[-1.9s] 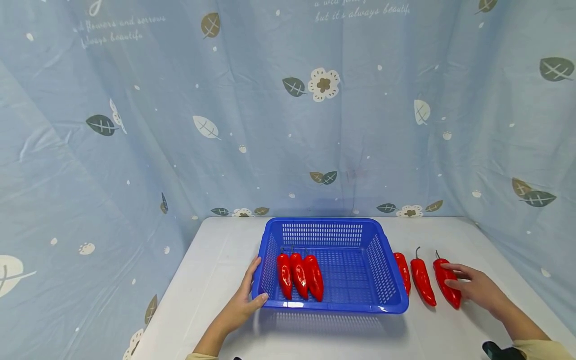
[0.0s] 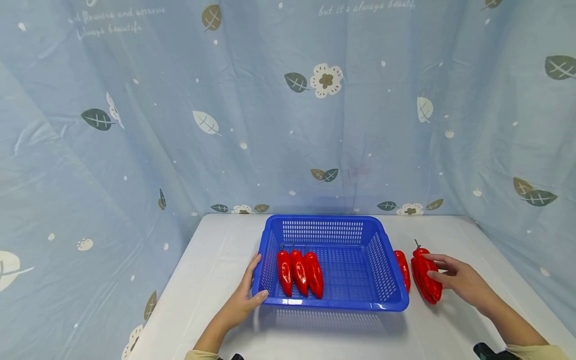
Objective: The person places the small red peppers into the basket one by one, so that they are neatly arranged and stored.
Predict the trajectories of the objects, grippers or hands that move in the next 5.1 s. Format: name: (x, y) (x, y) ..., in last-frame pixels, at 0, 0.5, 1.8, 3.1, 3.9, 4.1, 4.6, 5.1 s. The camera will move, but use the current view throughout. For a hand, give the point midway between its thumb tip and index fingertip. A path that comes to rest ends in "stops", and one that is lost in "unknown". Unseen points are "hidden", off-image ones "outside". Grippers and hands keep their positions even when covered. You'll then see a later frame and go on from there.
small red pepper: (428, 274) (422, 270) (398, 262) (375, 253) (360, 245) (357, 244) (351, 245) (345, 249)
right hand: (428, 268) (422, 266) (397, 256) (371, 246) (356, 239) (353, 238) (347, 240) (341, 244)

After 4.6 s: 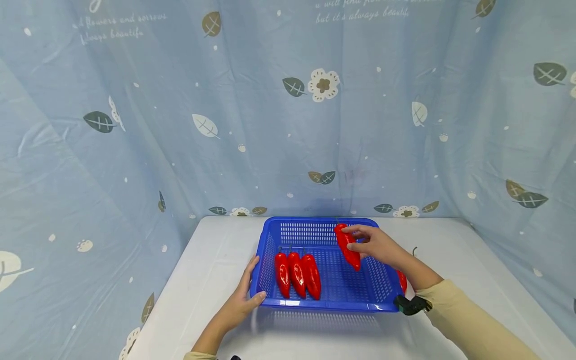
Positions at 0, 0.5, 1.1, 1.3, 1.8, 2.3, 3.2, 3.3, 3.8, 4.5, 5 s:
small red pepper: (348, 247) (343, 251) (339, 256) (338, 256) (334, 261) (332, 268) (328, 276) stops
right hand: (344, 241) (338, 246) (334, 252) (332, 254) (328, 259) (326, 268) (325, 270) (326, 271) (331, 265) (336, 259) (341, 258)

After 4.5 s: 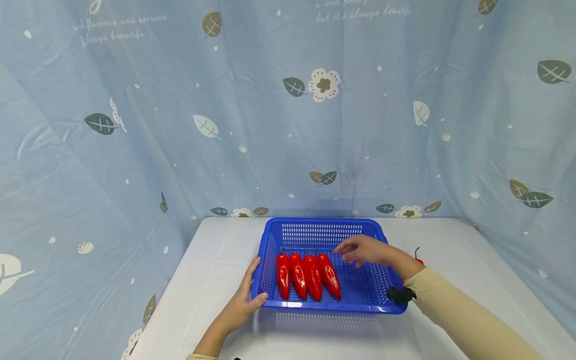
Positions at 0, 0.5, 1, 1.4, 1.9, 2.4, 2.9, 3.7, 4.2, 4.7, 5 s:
small red pepper: (419, 262) (419, 262) (419, 262) (419, 262) (419, 262) (419, 262) (419, 262) (418, 282) (420, 283) (426, 281) (426, 280)
right hand: (337, 259) (342, 258) (352, 254) (362, 250) (376, 249) (389, 251) (403, 257) (420, 270) (419, 277) (427, 274) (430, 274)

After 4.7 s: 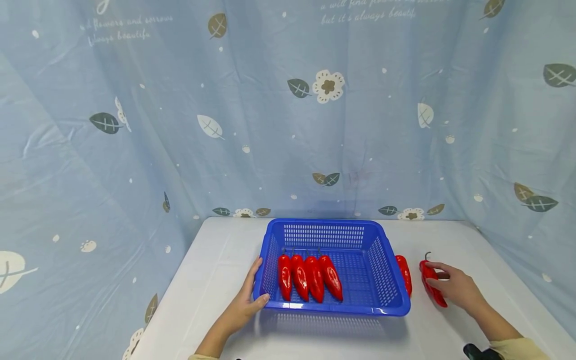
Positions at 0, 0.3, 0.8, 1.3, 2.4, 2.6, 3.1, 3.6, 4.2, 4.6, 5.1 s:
small red pepper: (432, 284) (433, 283) (433, 283) (431, 281) (430, 275) (429, 272) (428, 270) (423, 267) (412, 264) (403, 261) (393, 256)
right hand: (430, 277) (432, 277) (434, 277) (432, 275) (430, 269) (429, 265) (429, 262) (423, 260) (413, 256) (403, 253) (392, 249)

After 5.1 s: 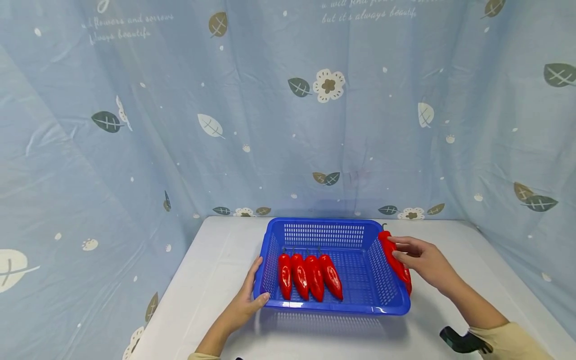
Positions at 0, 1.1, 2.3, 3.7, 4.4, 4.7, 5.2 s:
small red pepper: (393, 255) (374, 246) (357, 246) (347, 270) stops
right hand: (392, 248) (372, 238) (352, 241) (340, 267) (339, 270) (339, 268) (339, 261)

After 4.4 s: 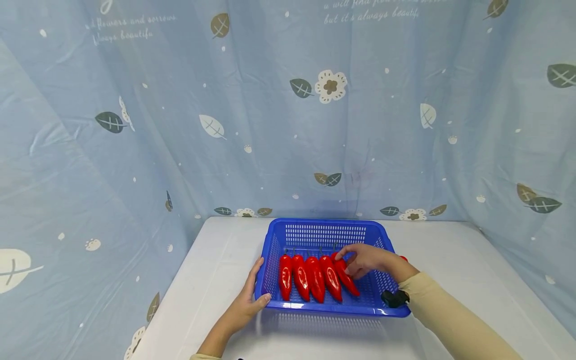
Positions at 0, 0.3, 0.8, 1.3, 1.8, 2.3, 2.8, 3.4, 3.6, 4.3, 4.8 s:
small red pepper: (404, 259) (404, 259) (404, 259) (404, 259) (404, 259) (404, 259) (404, 259) (404, 259) (404, 259) (404, 259) (403, 275)
right hand: (341, 271) (340, 269) (341, 263) (344, 257) (352, 252) (360, 246) (374, 244) (391, 245) (396, 247) (404, 262) (402, 271)

